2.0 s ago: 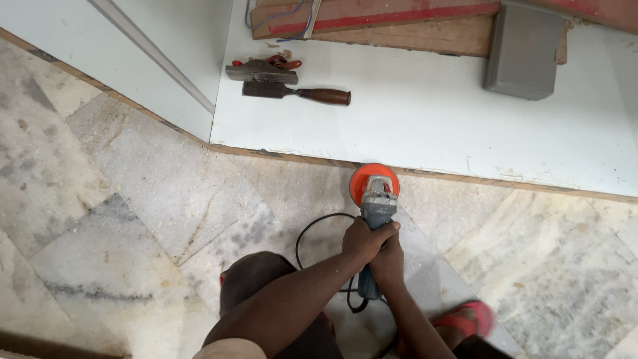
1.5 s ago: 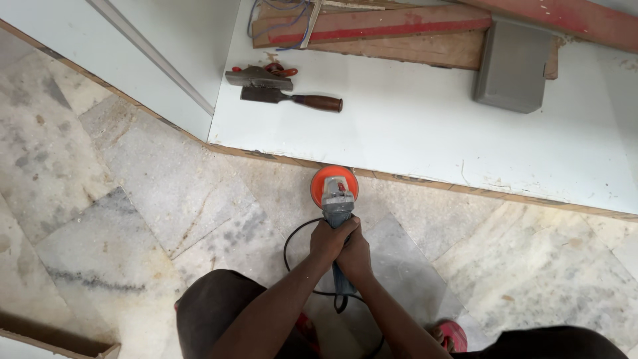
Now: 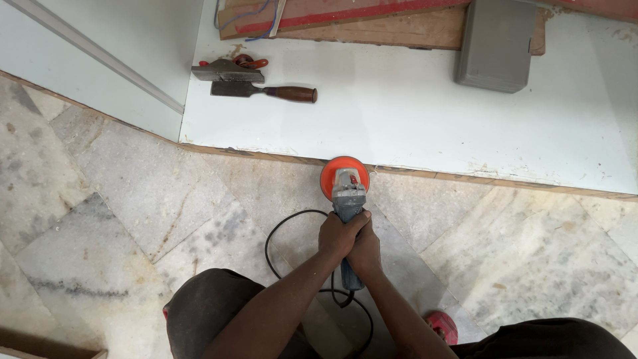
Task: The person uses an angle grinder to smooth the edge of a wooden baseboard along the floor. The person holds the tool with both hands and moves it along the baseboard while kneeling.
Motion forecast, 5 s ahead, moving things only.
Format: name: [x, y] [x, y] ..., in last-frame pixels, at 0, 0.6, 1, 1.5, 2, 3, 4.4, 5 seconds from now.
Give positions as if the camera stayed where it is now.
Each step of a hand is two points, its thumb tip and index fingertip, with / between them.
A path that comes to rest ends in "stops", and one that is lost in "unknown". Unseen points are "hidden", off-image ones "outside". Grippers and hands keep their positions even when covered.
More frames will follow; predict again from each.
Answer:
angle grinder with orange disc: [348, 204] [368, 211] [378, 211] [387, 212] [353, 203] [380, 210] [328, 199] [333, 203]
left hand: [368, 215]/[349, 225] [388, 222]/[364, 230] [400, 224]/[375, 231] [408, 226]/[380, 231] [374, 212]/[353, 221] [401, 220]/[386, 230] [346, 208]/[330, 218] [350, 212]/[342, 223]
right hand: [339, 231]/[356, 215] [356, 237]/[374, 225] [366, 237]/[384, 225] [371, 236]/[390, 227] [344, 230]/[362, 215] [369, 235]/[387, 222] [320, 227]/[338, 211] [325, 229]/[344, 214]

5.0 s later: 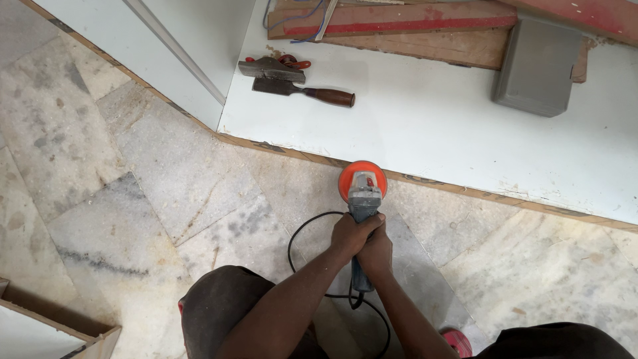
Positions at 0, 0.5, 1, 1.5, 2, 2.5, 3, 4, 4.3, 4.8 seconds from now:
angle grinder with orange disc: [364, 207] [355, 203] [377, 210] [364, 205] [370, 207] [387, 210] [392, 213] [442, 242] [479, 260] [484, 256]
left hand: [382, 218]/[370, 228] [374, 211]/[355, 222] [397, 222]/[374, 230] [385, 213]/[365, 221] [392, 216]/[372, 226] [407, 222]/[382, 229] [414, 225]/[391, 233] [462, 264]/[432, 254] [499, 286]/[459, 264] [507, 284]/[471, 261]
right hand: [353, 232]/[373, 219] [346, 227]/[363, 215] [366, 233]/[385, 224] [356, 231]/[375, 216] [362, 232]/[380, 219] [375, 235]/[394, 224] [381, 239]/[400, 226] [422, 267]/[444, 249] [456, 282]/[481, 267] [463, 280]/[494, 261]

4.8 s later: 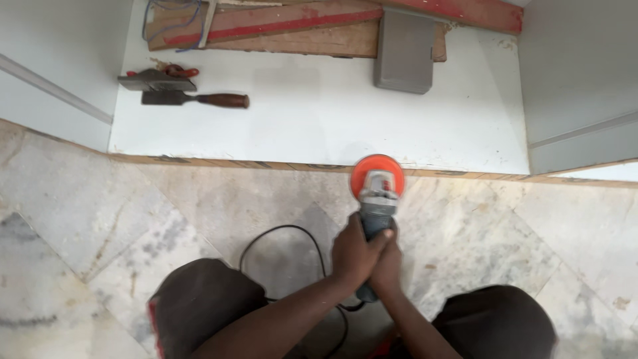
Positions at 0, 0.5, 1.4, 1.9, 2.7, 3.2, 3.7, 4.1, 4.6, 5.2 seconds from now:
angle grinder with orange disc: [377, 213] [337, 208] [317, 225] [346, 214] [304, 200] [313, 204] [337, 204] [357, 204] [334, 200] [371, 205]
left hand: [390, 232]/[365, 220] [319, 213]/[332, 218] [290, 224]/[312, 217] [365, 230]/[359, 228] [320, 208]/[307, 218] [328, 211]/[314, 220] [352, 213]/[337, 221] [372, 215]/[351, 221] [350, 209]/[334, 219] [388, 216]/[366, 224]
right hand: [366, 239]/[389, 217] [325, 246]/[340, 212] [313, 270]/[320, 228] [336, 242]/[352, 224] [301, 224]/[316, 207] [309, 227]/[323, 211] [330, 228]/[345, 215] [347, 227]/[362, 214] [330, 226]/[344, 209] [363, 228]/[377, 217]

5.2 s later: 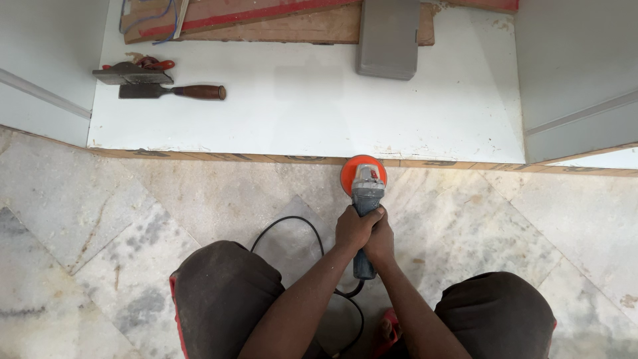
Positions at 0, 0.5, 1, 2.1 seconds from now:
angle grinder with orange disc: [367, 198] [326, 194] [317, 196] [327, 200]
left hand: [383, 210]/[362, 217] [342, 204]/[325, 212] [333, 205]/[320, 216] [342, 209]/[328, 218]
right hand: [358, 222]/[373, 210] [323, 218]/[336, 203] [316, 221]/[328, 207] [325, 222]/[336, 211]

